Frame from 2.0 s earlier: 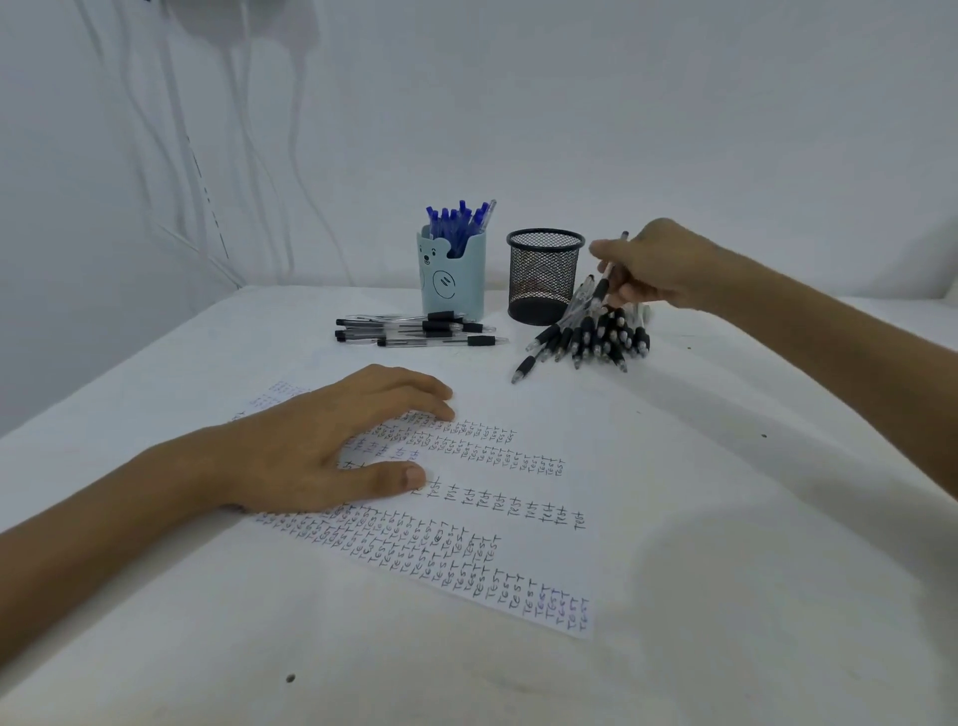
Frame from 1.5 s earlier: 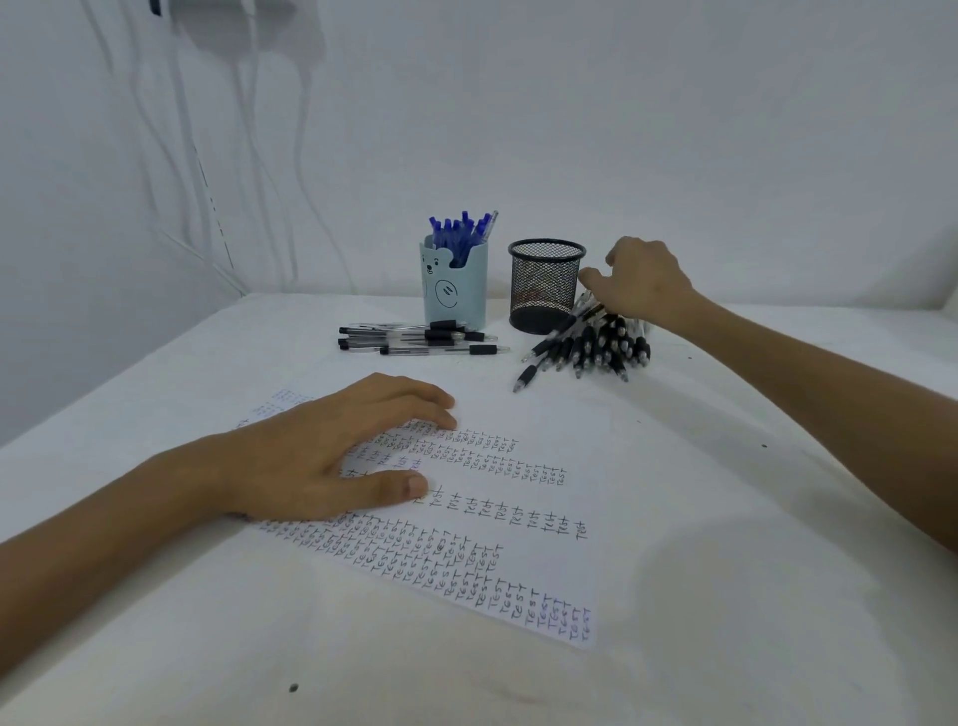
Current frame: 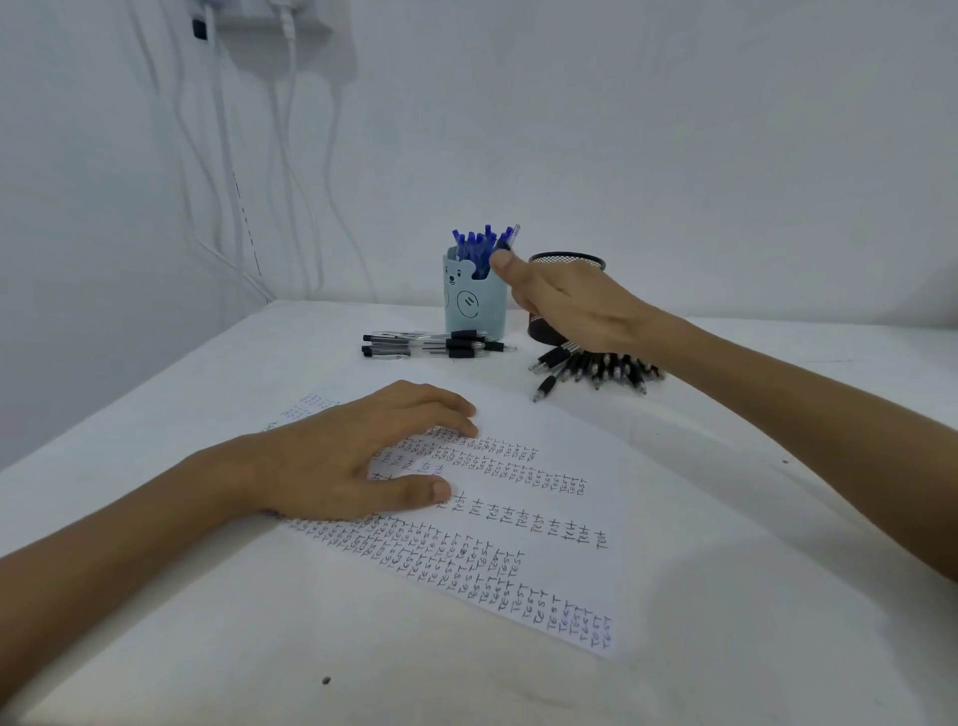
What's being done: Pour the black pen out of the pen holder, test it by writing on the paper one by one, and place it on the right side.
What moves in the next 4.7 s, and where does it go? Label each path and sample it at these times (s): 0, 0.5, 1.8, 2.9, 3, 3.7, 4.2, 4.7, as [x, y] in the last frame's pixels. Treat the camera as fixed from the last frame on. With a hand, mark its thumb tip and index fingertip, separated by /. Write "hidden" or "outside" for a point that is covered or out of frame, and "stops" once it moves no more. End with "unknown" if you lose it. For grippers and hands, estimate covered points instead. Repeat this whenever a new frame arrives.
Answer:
black pen with clear barrel: [506, 251] [536, 295] [579, 378] [581, 372] [580, 373] [585, 371] [603, 354] [571, 362]
left hand: [442, 486]/[477, 431] [445, 488]/[481, 432] [457, 502]/[496, 445] [456, 506]/[496, 445] [455, 501]/[497, 445] [455, 501]/[495, 446] [458, 504]/[489, 430] [450, 486]/[478, 422]
right hand: [504, 252]/[548, 310] [512, 277]/[511, 331] [541, 424]/[552, 431] [540, 417]/[557, 429] [540, 420]/[560, 428] [543, 412]/[559, 424] [555, 368]/[560, 402] [565, 312]/[550, 365]

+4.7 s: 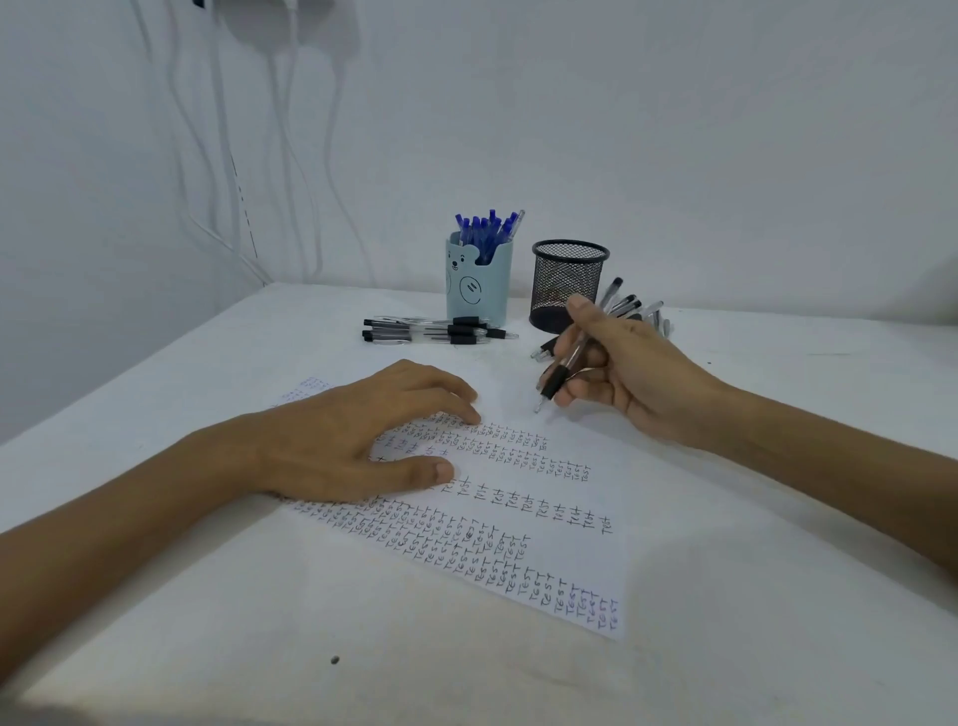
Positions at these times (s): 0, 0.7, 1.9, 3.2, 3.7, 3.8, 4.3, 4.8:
black pen with clear barrel: [578, 347] [618, 302] hidden hidden hidden hidden hidden hidden
black pen with clear barrel: hidden hidden [429, 330] [517, 283] [590, 347] [588, 350] [582, 354] [581, 359]
right hand: [572, 297]/[555, 351] [619, 287]/[647, 299] [447, 315]/[431, 304] [473, 272]/[537, 317] [584, 280]/[531, 370] [571, 297]/[533, 383] [541, 402]/[548, 408] [537, 414]/[547, 418]

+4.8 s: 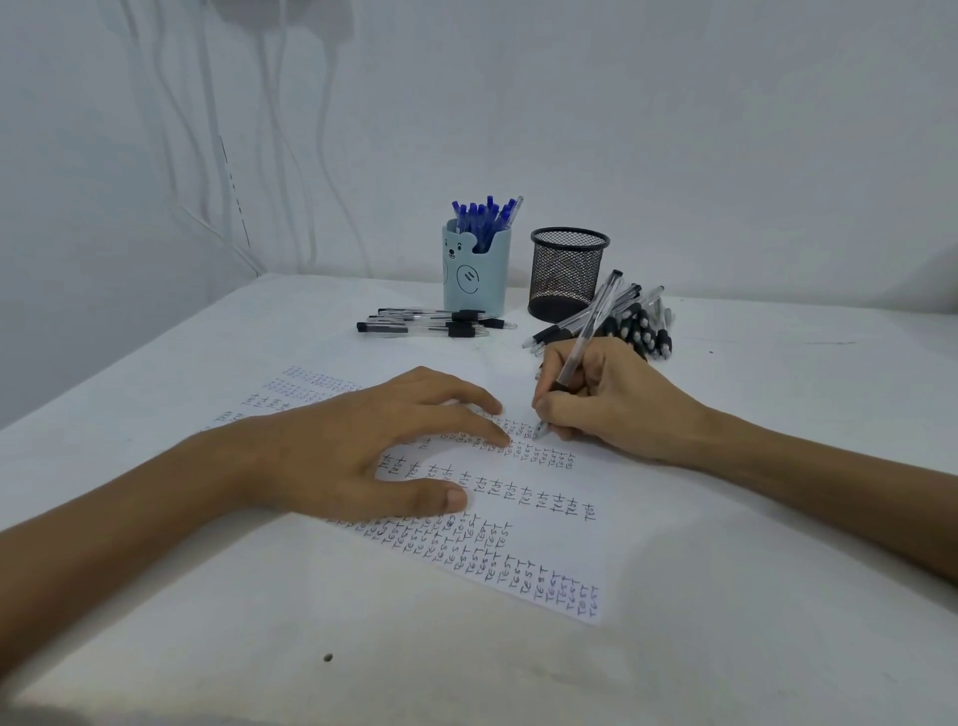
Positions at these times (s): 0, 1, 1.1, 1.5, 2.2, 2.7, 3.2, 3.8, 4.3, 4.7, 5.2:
left hand: [481, 496]/[527, 420] [472, 497]/[508, 417] [471, 495]/[507, 415] [466, 492]/[501, 418] [445, 443]/[472, 402] [448, 448]/[472, 403] [445, 448]/[472, 403] [450, 447]/[475, 401] [449, 448]/[475, 391] [451, 446]/[475, 393] [463, 454]/[481, 393]
right hand: [536, 405]/[546, 409] [543, 394]/[553, 403] [543, 395]/[553, 404] [542, 391]/[556, 399] [557, 317]/[554, 343] [567, 298]/[583, 308] [579, 297]/[601, 282] [479, 310]/[481, 312] [435, 306]/[435, 300] [438, 266]/[503, 313] [585, 250]/[547, 314]

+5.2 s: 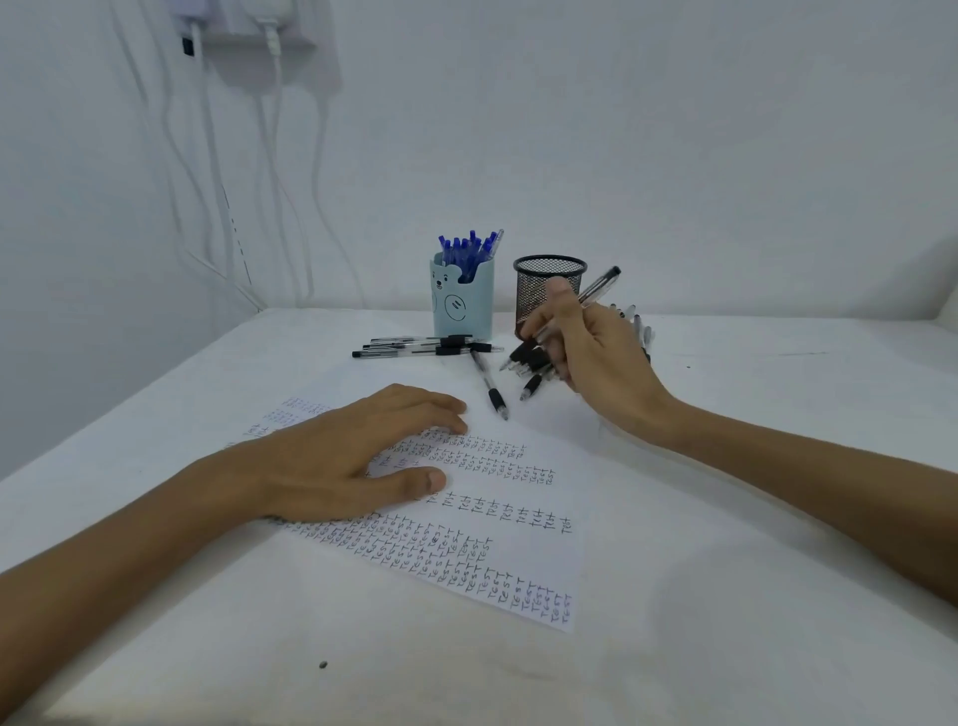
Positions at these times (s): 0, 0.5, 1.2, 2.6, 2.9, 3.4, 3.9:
black pen with clear barrel: [561, 316] [567, 351] [583, 374] stops
left hand: [449, 474]/[468, 416] [451, 487]/[474, 418] [446, 486]/[479, 436] [446, 490]/[481, 435] [445, 487]/[480, 435] [449, 490]/[478, 430] [449, 489]/[477, 425]
right hand: [556, 280]/[526, 339] [543, 365]/[512, 390] [534, 423]/[546, 430] stops

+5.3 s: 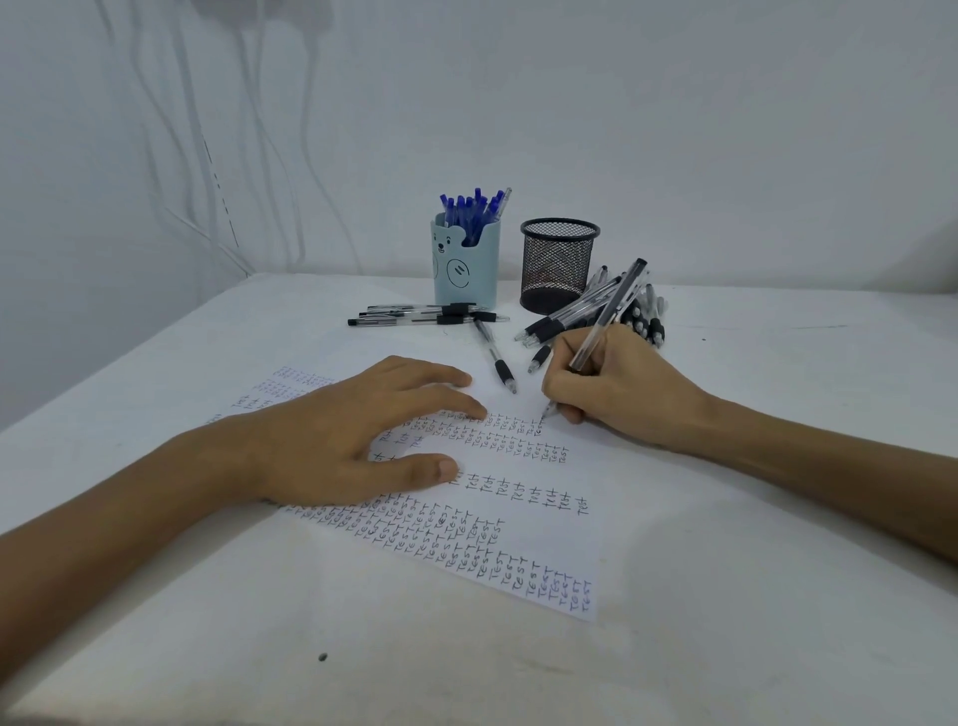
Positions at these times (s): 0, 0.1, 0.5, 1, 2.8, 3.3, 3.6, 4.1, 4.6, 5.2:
black pen with clear barrel: [596, 337] [599, 333] [593, 301] [530, 346] hidden hidden hidden hidden [673, 325] [673, 325]
black pen with clear barrel: [495, 355] [495, 355] [495, 355] [495, 355] hidden hidden hidden hidden [696, 326] [696, 326]
black pen with clear barrel: hidden hidden hidden hidden hidden hidden hidden hidden [420, 315] [474, 277]
white paper sheet with handwriting: [448, 451] [448, 451] [448, 451] [448, 451] [448, 451] [448, 451] [448, 451] [448, 451] [441, 465] [414, 486]
left hand: [453, 473]/[477, 396] [452, 472]/[476, 396] [452, 469]/[478, 394] [452, 464]/[489, 410] [463, 452]/[492, 396] [460, 455]/[487, 396] [461, 457]/[487, 396] [460, 458]/[487, 397] [442, 436]/[467, 400] [448, 460]/[461, 411]
right hand: [548, 385]/[561, 397] [546, 371]/[567, 388] [561, 284]/[557, 309] [494, 343]/[543, 363] unknown

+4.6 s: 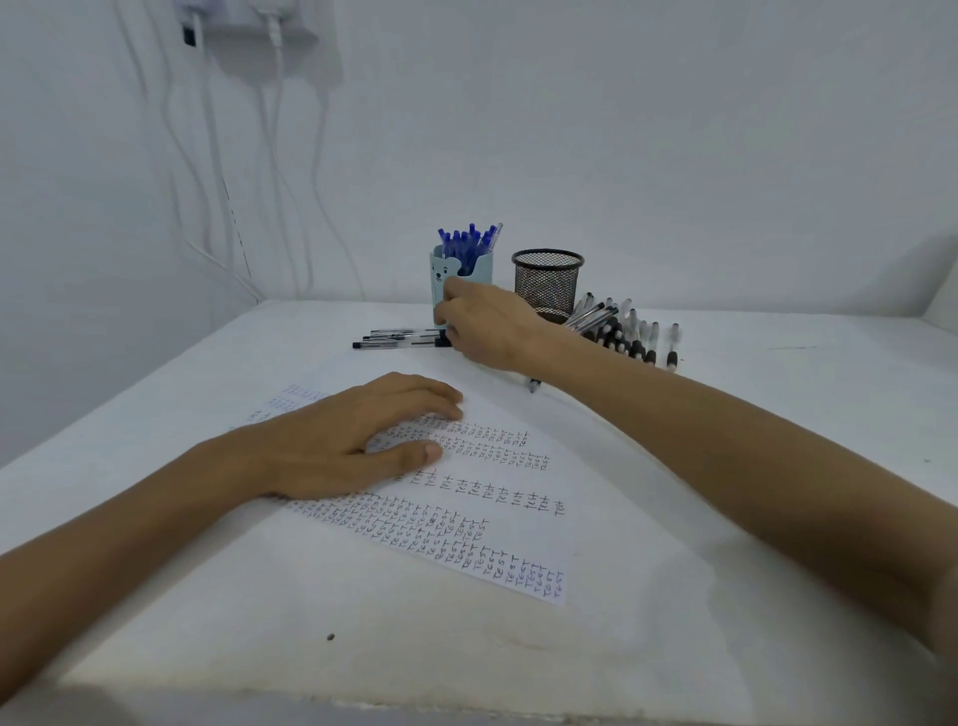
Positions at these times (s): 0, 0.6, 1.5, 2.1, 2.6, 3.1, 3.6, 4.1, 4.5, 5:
black pen with clear barrel: [419, 338] [466, 304] [557, 360] [565, 368] [564, 368] [564, 364] [563, 364] [564, 360] [567, 362] [620, 313]
white paper sheet with handwriting: [437, 475] [411, 493] [404, 473] stops
left hand: [437, 447]/[461, 415] [443, 468]/[454, 425] [465, 497]/[497, 415] unknown
right hand: [452, 319]/[446, 318] [428, 301]/[499, 331] [516, 398]/[523, 411] [525, 418]/[535, 427] [521, 419]/[534, 428] [519, 412]/[534, 423] [521, 411]/[534, 423] [522, 405]/[538, 416] [523, 364]/[522, 381] [601, 268]/[599, 315]

